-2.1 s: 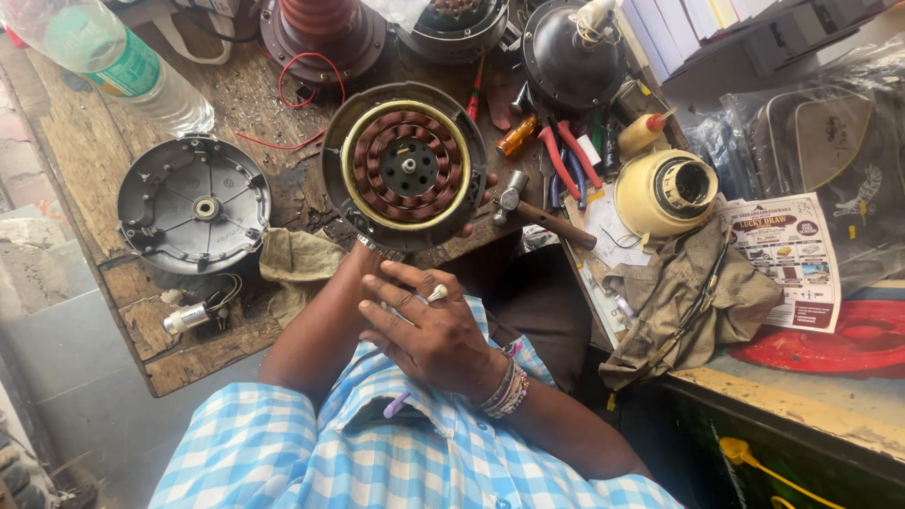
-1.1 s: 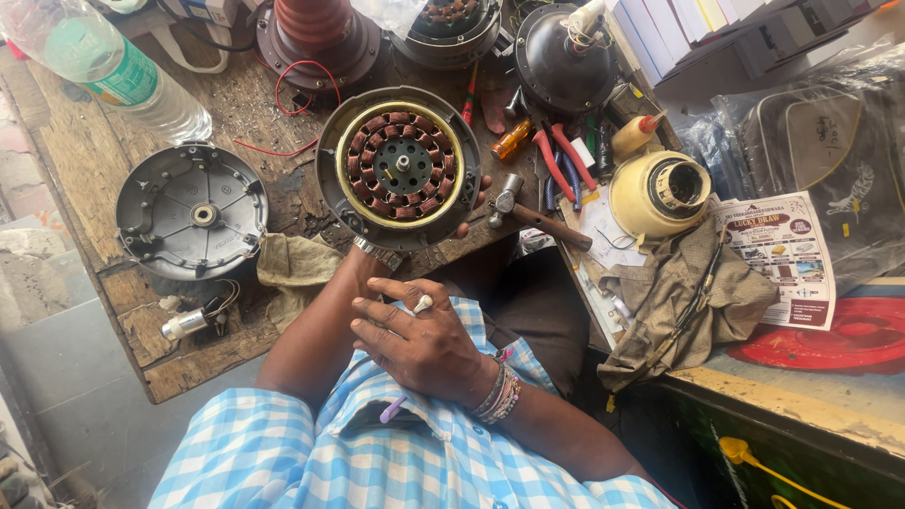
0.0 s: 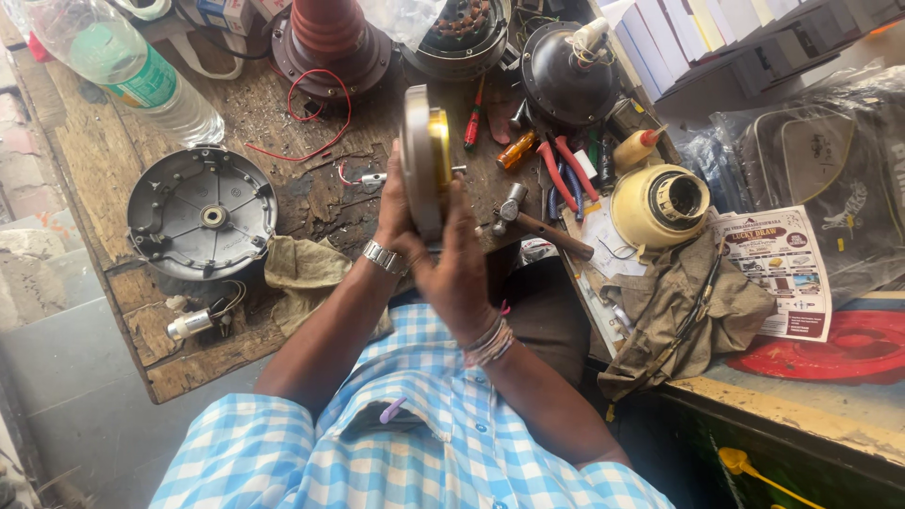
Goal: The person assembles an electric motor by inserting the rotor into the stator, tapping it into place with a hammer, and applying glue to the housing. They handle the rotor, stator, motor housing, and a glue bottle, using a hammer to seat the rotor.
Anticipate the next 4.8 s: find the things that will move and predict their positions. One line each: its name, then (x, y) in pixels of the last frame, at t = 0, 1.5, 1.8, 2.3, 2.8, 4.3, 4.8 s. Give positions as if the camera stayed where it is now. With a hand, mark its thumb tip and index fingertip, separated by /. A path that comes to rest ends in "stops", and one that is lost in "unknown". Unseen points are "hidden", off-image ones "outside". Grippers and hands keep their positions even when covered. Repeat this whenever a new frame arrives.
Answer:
short metal pipe: hidden (372, 272) (369, 270) (484, 151) (459, 114) (426, 153) (426, 153)
ball-peen hammer with wooden handle: (534, 226) (534, 226) (534, 226) (534, 226) (534, 226) (548, 169) (467, 135)
left hand: (399, 150)/(433, 147) (382, 143)/(391, 143) (381, 138)/(389, 140) (383, 141)/(393, 141) (382, 139)/(392, 140) (389, 149)/(393, 149) (390, 148)/(393, 148)
right hand: (393, 248)/(462, 185) (396, 285)/(385, 259) (400, 274)/(380, 258) (498, 177)/(497, 150) (467, 113)/(469, 98) (545, 208)/(533, 204) (477, 173)/(497, 114)

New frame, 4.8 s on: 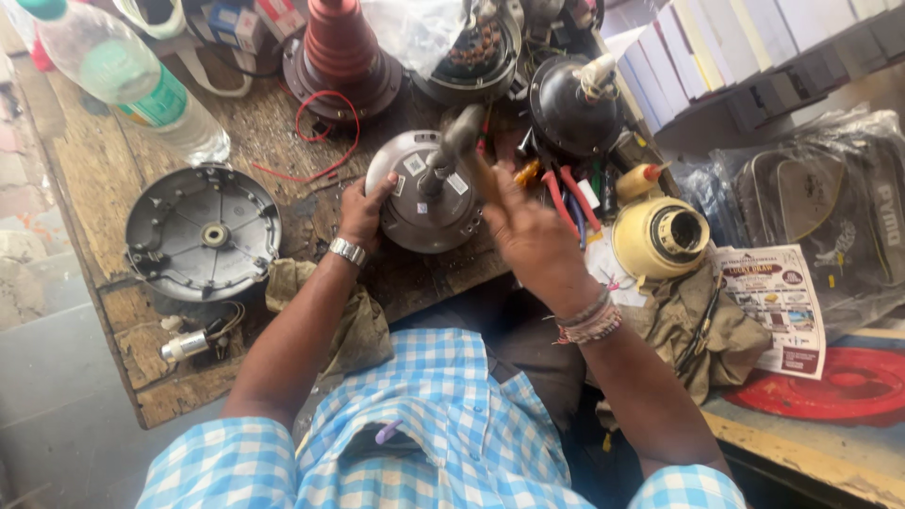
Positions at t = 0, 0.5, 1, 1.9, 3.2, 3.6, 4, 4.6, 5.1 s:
short metal pipe: (431, 181) (431, 181) (431, 181) (431, 181) (431, 181) (431, 181) (431, 181) (516, 144) (493, 138)
ball-peen hammer with wooden handle: (481, 170) (560, 130) (523, 141) (476, 181) (502, 206) (552, 269) (584, 251) stops
right hand: (487, 204)/(509, 148) (551, 208)/(576, 153) (532, 209)/(557, 150) (482, 215)/(495, 170) (504, 237)/(514, 196) (547, 290)/(544, 258) (451, 220)/(473, 176) (496, 134)/(520, 135) (468, 178)/(472, 172)

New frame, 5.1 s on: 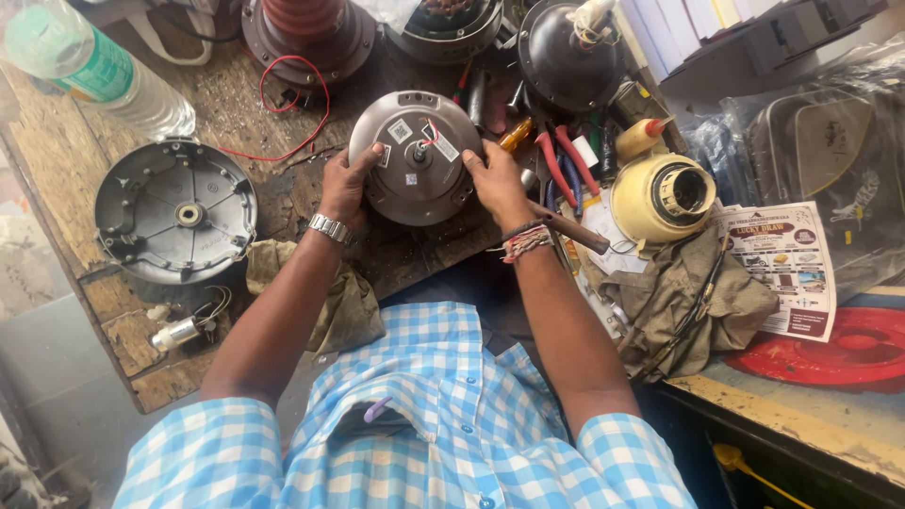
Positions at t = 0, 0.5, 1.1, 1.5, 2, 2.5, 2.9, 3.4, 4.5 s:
motor housing with copper windings: (414, 157) (452, 183) (436, 199) (441, 198) (439, 198) (435, 182) (410, 152) (414, 150) (419, 178)
ball-peen hammer with wooden handle: (552, 219) (552, 219) (552, 219) (552, 219) (552, 219) (547, 216) (558, 195) (533, 242) (551, 223)
left hand: (381, 140)/(383, 139) (427, 248)/(398, 154) (369, 190)/(376, 160) (382, 193)/(379, 158) (369, 184)/(380, 144) (369, 168)/(385, 150) (349, 144)/(361, 127) (356, 143)/(356, 126) (331, 157)/(372, 149)
right hand: (456, 139)/(462, 132) (545, 162)/(498, 157) (505, 194)/(491, 165) (509, 198)/(499, 167) (488, 241)/(496, 182) (521, 216)/(534, 189) (547, 193)/(558, 166) (509, 211)/(521, 184) (535, 225)/(541, 191)

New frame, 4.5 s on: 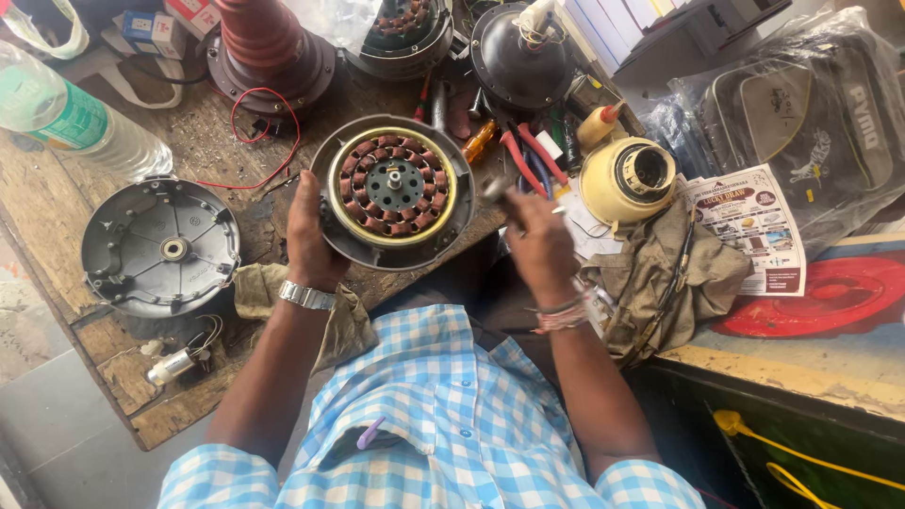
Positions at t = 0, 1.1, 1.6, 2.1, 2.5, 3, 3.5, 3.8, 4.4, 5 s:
motor housing with copper windings: (392, 191) (437, 184) (434, 184) (433, 184) (423, 183) (412, 184) (382, 185) (381, 174) (387, 161) (387, 161)
ball-peen hammer with wooden handle: (509, 209) (514, 229) stops
left hand: (304, 180)/(343, 169) (356, 153)/(379, 149) (353, 154)/(381, 151) (350, 150)/(380, 150) (342, 151)/(372, 149) (332, 154)/(358, 156) (346, 162)/(337, 136) (348, 151)/(339, 128) (327, 162)/(297, 130) (98, 256)/(92, 271)
right hand: (510, 223)/(510, 189) (422, 207)/(436, 172) (433, 232)/(444, 203) (441, 255)/(455, 233) (448, 251)/(456, 232) (447, 254)/(454, 242) (457, 267)/(464, 256) (460, 271)/(467, 260) stops

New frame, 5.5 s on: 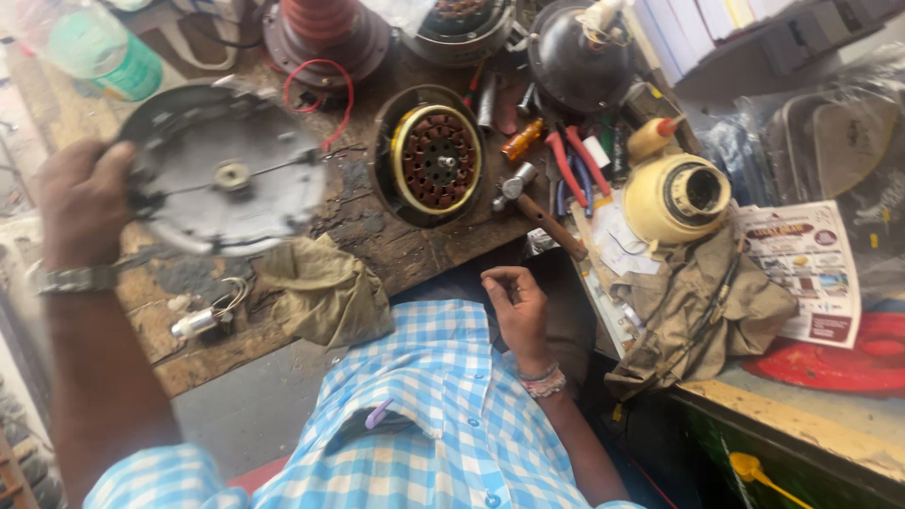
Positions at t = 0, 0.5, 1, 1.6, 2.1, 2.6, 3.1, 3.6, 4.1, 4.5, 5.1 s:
motor housing with copper windings: (428, 156) (428, 156) (428, 156) (402, 157) (323, 179) stops
grey ribbed motor cover: (221, 170) (537, 193) (534, 254) (529, 263) (480, 184) (478, 181) (467, 175) stops
glue bottle with red cap: (651, 137) (651, 137) (651, 137) (651, 137) (651, 137) (651, 137) (657, 145) (648, 139) (611, 145) (567, 191) (573, 235)
left hand: (125, 157)/(133, 165) (469, 143)/(467, 129) (403, 214)/(379, 192) (348, 171)/(351, 147) (259, 190)/(258, 163) (484, 227)/(476, 181) (471, 223)/(469, 186) (475, 222)/(464, 185) (477, 224)/(465, 180) (466, 202)/(470, 180) (465, 201)/(460, 195)
right hand: (488, 281)/(489, 274) (559, 264)/(553, 228) (567, 314)/(563, 285) (557, 322)/(555, 291) (511, 229)/(506, 206) (521, 224)/(527, 208) (644, 141)/(715, 117) (646, 124)/(720, 72) (605, 153)/(670, 116) (564, 204)/(606, 167) (571, 247)/(606, 216)

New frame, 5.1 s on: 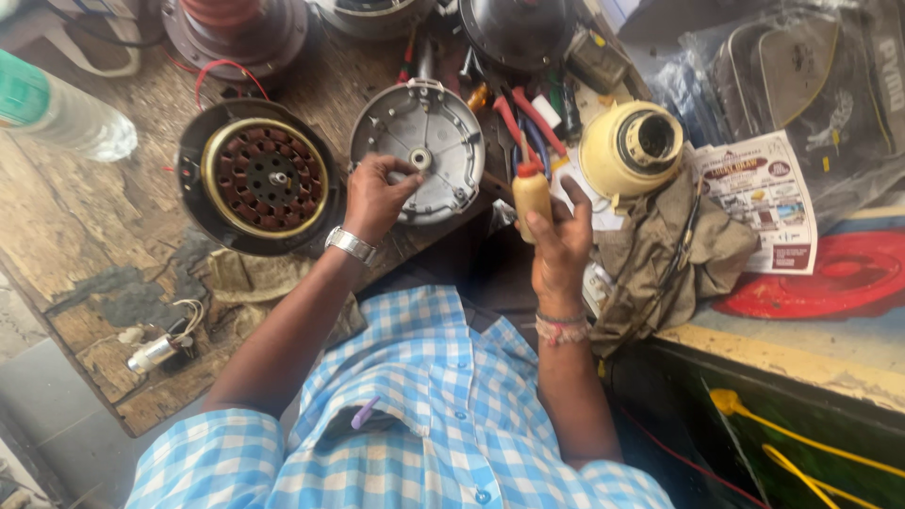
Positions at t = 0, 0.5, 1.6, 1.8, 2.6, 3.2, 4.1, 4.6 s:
glue bottle with red cap: (532, 201) (550, 214) (469, 149) (468, 148) (467, 153) stops
left hand: (420, 181)/(413, 175) outside (423, 175)/(420, 153) stops
right hand: (532, 214)/(563, 176) (550, 225)/(578, 192) (456, 163)/(484, 121) (455, 164)/(482, 123) (454, 165)/(481, 127) stops

